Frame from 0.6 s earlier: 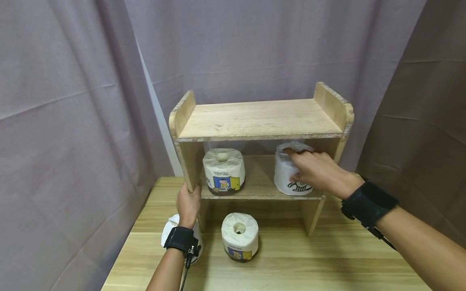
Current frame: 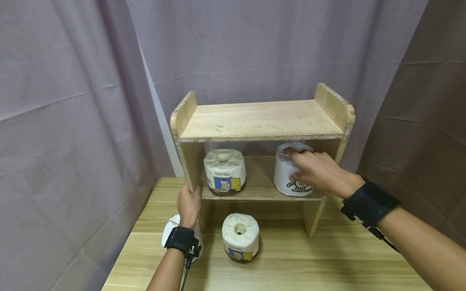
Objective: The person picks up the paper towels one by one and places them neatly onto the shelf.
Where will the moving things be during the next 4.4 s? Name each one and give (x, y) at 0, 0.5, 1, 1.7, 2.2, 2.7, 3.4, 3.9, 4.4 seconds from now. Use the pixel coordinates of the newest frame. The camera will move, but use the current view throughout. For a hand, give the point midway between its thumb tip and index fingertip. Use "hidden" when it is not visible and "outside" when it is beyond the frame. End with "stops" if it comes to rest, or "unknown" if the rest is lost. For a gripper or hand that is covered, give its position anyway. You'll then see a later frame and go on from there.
white paper roll with black bee drawing: (295, 170) (291, 168) stops
left hand: (207, 183) (207, 182) (207, 182) (207, 181) (206, 178) (204, 171) stops
right hand: (293, 165) (290, 165) (285, 165) (283, 165) (273, 171) (261, 187) (252, 231) (253, 235) (252, 238)

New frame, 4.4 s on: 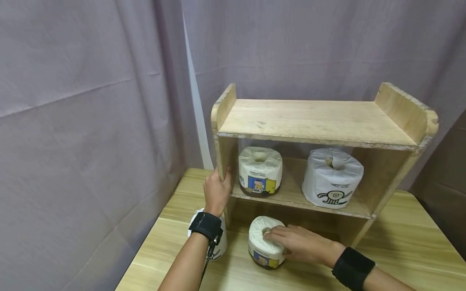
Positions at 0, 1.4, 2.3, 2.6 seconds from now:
cream paper roll with blue and yellow label: (267, 242) (272, 246) (276, 246) (278, 243)
right hand: (281, 246) (286, 249) (289, 250) (293, 248)

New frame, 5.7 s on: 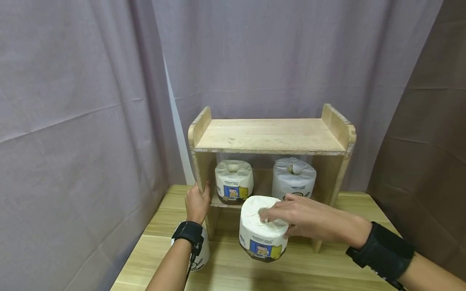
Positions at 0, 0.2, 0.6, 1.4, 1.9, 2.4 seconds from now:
cream paper roll with blue and yellow label: (264, 228) (266, 226) (269, 220) (275, 208) (278, 204) (283, 197)
right hand: (280, 229) (281, 228) (286, 222) (295, 210) (297, 205) (301, 198)

